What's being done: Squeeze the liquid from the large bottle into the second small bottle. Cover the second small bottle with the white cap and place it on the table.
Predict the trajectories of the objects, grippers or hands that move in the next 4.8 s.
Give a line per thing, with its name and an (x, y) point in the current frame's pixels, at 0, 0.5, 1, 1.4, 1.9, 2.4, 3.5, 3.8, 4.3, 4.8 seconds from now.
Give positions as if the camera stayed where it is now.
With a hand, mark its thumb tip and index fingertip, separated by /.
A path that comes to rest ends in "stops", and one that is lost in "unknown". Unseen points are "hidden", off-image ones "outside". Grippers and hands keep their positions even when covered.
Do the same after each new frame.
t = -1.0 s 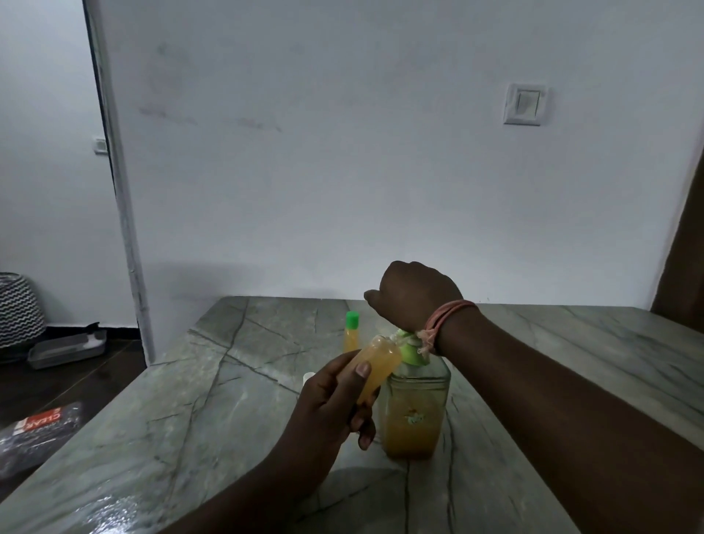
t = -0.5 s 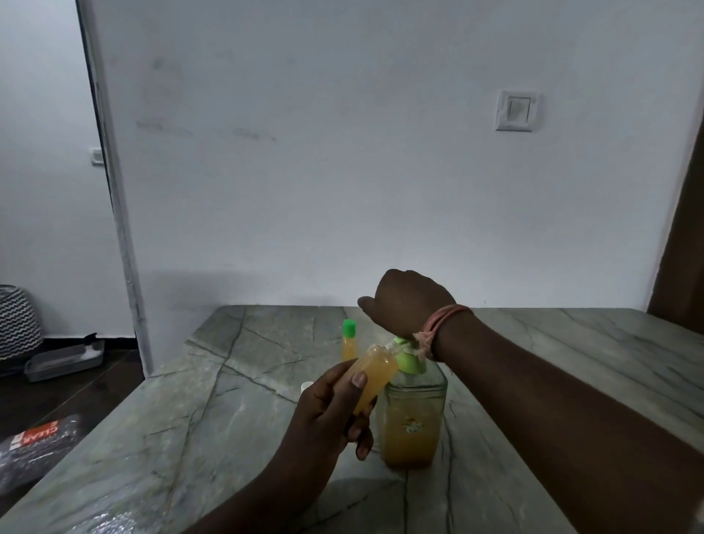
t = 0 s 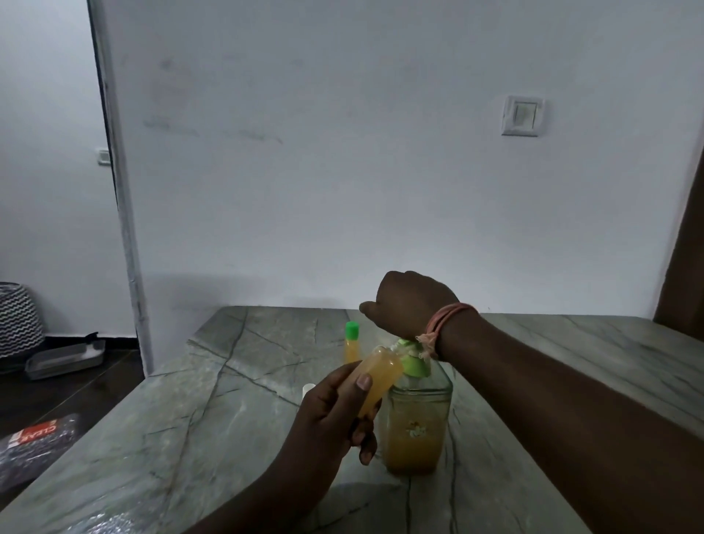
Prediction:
small clear bottle of orange liquid: (376, 380) (377, 379) (376, 379) (350, 370) (268, 344) (271, 343) (308, 352) (300, 348) (303, 350) (306, 349)
white bottle cap: (308, 390) (308, 390) (308, 390) (310, 364) (312, 336) (313, 312) (311, 320) (304, 310) (305, 312) (310, 313)
left hand: (374, 383)/(386, 373) (373, 386)/(381, 370) (376, 384)/(387, 370) (345, 378)/(361, 354) (267, 344)/(268, 332) (274, 345)/(272, 331) (299, 352)/(309, 335) (291, 349)/(301, 334) (293, 350)/(305, 335) (296, 342)/(309, 331)
right hand: (365, 297)/(390, 303) (367, 300)/(394, 304) (376, 300)/(394, 305) (372, 238)/(398, 277) (298, 367)/(313, 345) (314, 317)/(312, 301) (290, 303)/(323, 322) (312, 296)/(304, 284) (308, 305)/(293, 291) (316, 303)/(304, 305)

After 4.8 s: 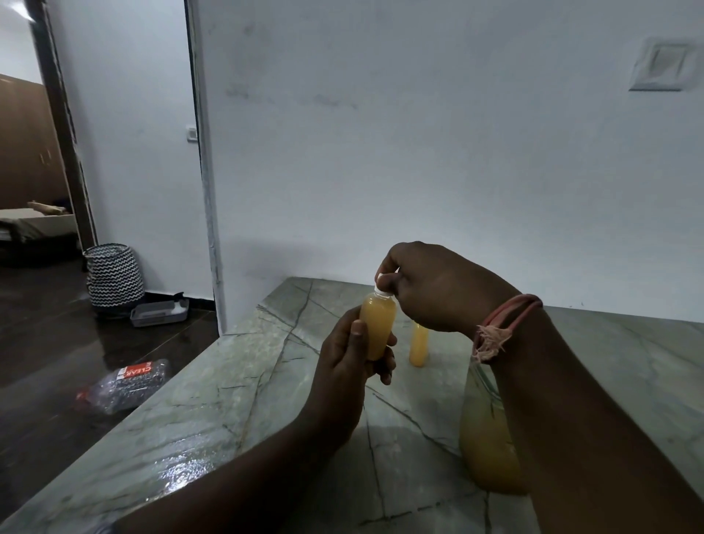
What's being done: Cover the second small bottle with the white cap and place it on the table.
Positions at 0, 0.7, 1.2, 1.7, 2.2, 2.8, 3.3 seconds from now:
small clear bottle of orange liquid: (376, 326) (361, 323) (372, 325) (368, 335) (373, 340) stops
white bottle cap: (384, 286) (362, 283) (374, 303) (372, 310) stops
large bottle with green pump: (500, 425) (500, 425) (500, 425) (500, 425) (500, 425) (522, 440) (496, 356)
left hand: (367, 317)/(380, 307) (355, 318)/(368, 309) (347, 350)/(343, 303) (350, 354)/(349, 314) (387, 365)/(396, 328) (551, 446)/(509, 382) (477, 360)/(495, 316)
right hand: (391, 276)/(377, 278) (347, 293)/(366, 297) (355, 329)/(376, 314) (359, 343)/(383, 321) (403, 354)/(411, 342) (568, 428)/(584, 400) (515, 358)/(509, 331)

